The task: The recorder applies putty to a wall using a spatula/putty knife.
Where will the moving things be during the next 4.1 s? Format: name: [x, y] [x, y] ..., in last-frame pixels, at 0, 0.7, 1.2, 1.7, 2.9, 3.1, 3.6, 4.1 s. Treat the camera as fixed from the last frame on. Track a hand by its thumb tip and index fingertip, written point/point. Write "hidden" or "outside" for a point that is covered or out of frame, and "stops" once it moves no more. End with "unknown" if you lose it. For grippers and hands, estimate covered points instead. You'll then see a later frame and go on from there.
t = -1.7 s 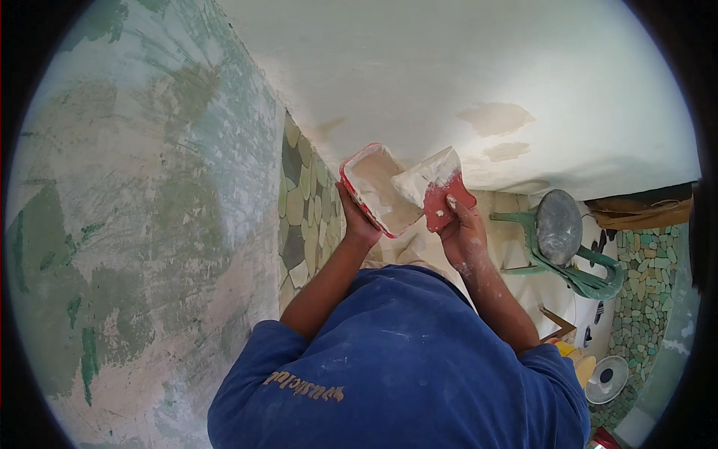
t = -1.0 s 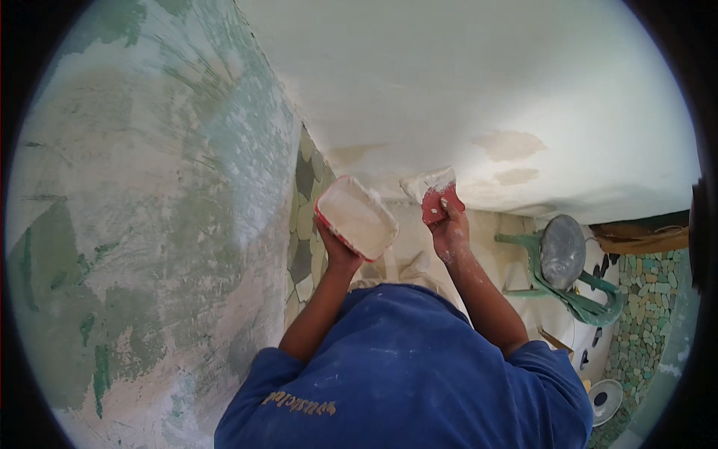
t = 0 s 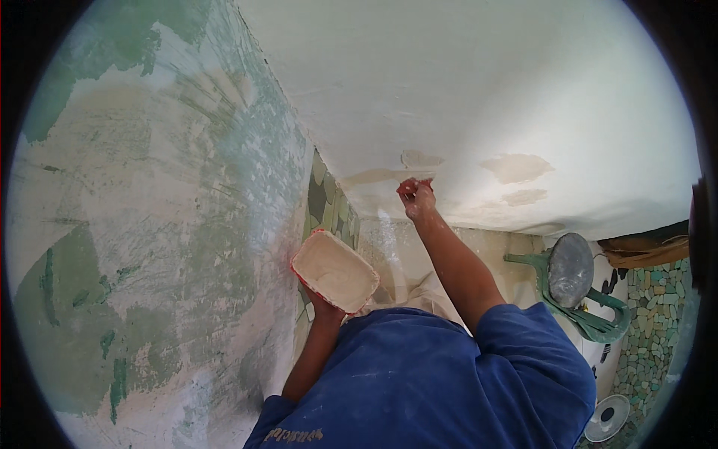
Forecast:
red plastic tub of putty: [334, 272] [330, 278] [328, 282] [326, 284] [329, 281] stops
red-handled putty knife: [413, 185] [402, 176] [407, 161] [414, 146] [423, 152] [438, 182] [429, 163] [417, 142]
right hand: [415, 182]/[414, 178] [405, 174]/[404, 170] [412, 163]/[409, 157] [421, 153]/[418, 146] [425, 151]/[423, 149] [435, 181]/[434, 175] [425, 169]/[425, 164] [420, 141]/[419, 136]

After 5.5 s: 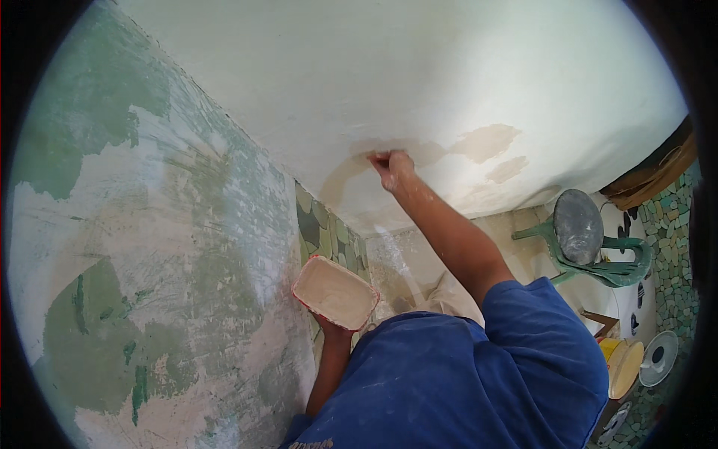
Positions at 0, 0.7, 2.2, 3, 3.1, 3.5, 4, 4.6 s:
red plastic tub of putty: [335, 293] [334, 294] [353, 269] [358, 260] [357, 259] [352, 255] [352, 253] [366, 248]
red-handled putty knife: [381, 156] [407, 135] [414, 177] [396, 255] [397, 257] [399, 264] [388, 259] [411, 235]
left hand: [306, 303]/[329, 276] [304, 298]/[331, 274] [316, 270]/[337, 246] [313, 269]/[333, 237] [312, 269]/[332, 236] [309, 270]/[329, 235] [312, 269]/[335, 236] [326, 255]/[350, 225]
right hand: [388, 152]/[381, 149] [417, 135]/[408, 135] [431, 187]/[420, 176] [415, 263]/[406, 253] [415, 266]/[408, 258] [413, 274]/[406, 266] [404, 272]/[396, 264] [429, 243]/[419, 234]

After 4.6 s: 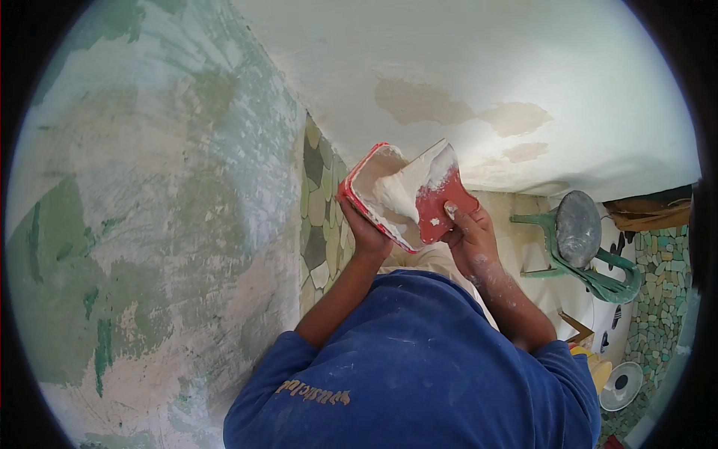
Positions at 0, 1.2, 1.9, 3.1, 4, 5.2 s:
red plastic tub of putty: [379, 194] [465, 177] [449, 172] [365, 190] [346, 199] [345, 195]
red-handled putty knife: [435, 191] [526, 178] [505, 172] [476, 144] [470, 155] [457, 167]
left hand: [335, 194]/[366, 167] [431, 159]/[462, 149] [417, 154]/[451, 148] [336, 182]/[365, 176] [322, 191]/[358, 183] [332, 186]/[363, 180]
right hand: [454, 203]/[444, 191] [536, 191]/[528, 183] [520, 187]/[511, 173] [479, 148]/[480, 145] [473, 153]/[471, 150] [458, 164]/[457, 163]

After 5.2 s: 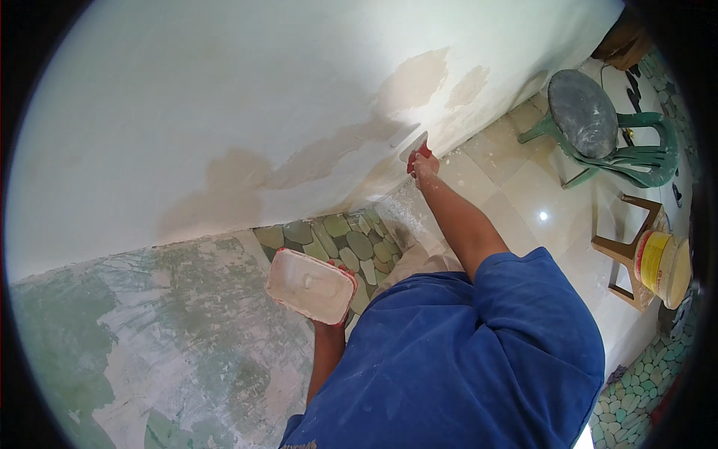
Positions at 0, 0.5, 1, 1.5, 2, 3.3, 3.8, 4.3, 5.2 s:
red plastic tub of putty: [311, 286] [311, 287] [313, 280] [308, 287] [302, 292] [306, 289] [305, 287] [299, 295] [296, 294]
red-handled putty knife: [417, 153] [399, 145] [391, 159] [357, 159] [390, 159] [351, 151] [398, 163] [395, 171] [348, 185]
left hand: [297, 286]/[318, 263] [299, 284]/[318, 263] [311, 274]/[322, 257] [305, 282]/[317, 264] [291, 292]/[311, 268] [296, 289]/[314, 266] [296, 285]/[315, 263] [290, 290]/[309, 268] [290, 289]/[305, 269]
right hand: [415, 150]/[415, 149] [400, 145]/[397, 143] [387, 161]/[382, 157] [356, 166]/[353, 159] [387, 160]/[386, 157] [352, 157]/[346, 154] [397, 167]/[393, 164] [396, 174]/[393, 169] [349, 198]/[348, 188]

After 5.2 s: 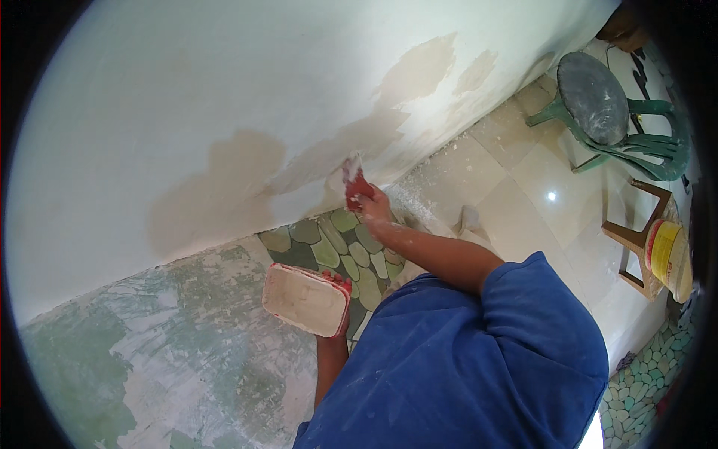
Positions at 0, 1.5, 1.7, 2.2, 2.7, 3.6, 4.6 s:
red-handled putty knife: [353, 182] [364, 163] [332, 176] [366, 158] [386, 182] [329, 185] [338, 162]
right hand: [356, 195]/[354, 184] [362, 172]/[359, 165] [334, 187]/[332, 176] [366, 171]/[362, 163] [385, 190]/[381, 182] [338, 197]/[335, 185] [348, 177]/[342, 169]

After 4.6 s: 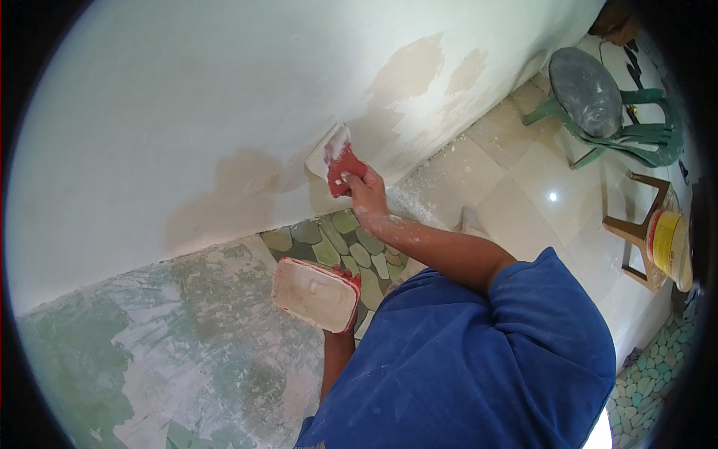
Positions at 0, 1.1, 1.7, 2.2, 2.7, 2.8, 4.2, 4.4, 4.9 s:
red-handled putty knife: [338, 159] [320, 187] [422, 136] [461, 161] [460, 154] [456, 142] [383, 131] [423, 123] [362, 131]
left hand: [309, 290]/[329, 268] [306, 301]/[320, 277] [311, 293]/[325, 274] [329, 289]/[324, 272] [307, 283]/[320, 263] [306, 283]/[320, 263] [322, 277]/[333, 258] stops
right hand: [347, 173]/[341, 166] [334, 199]/[330, 186] [424, 142]/[423, 137] [464, 166]/[463, 163] [462, 156]/[460, 151] [456, 146]/[453, 141] [393, 139]/[385, 132] [420, 129]/[413, 123] [378, 141]/[369, 133]

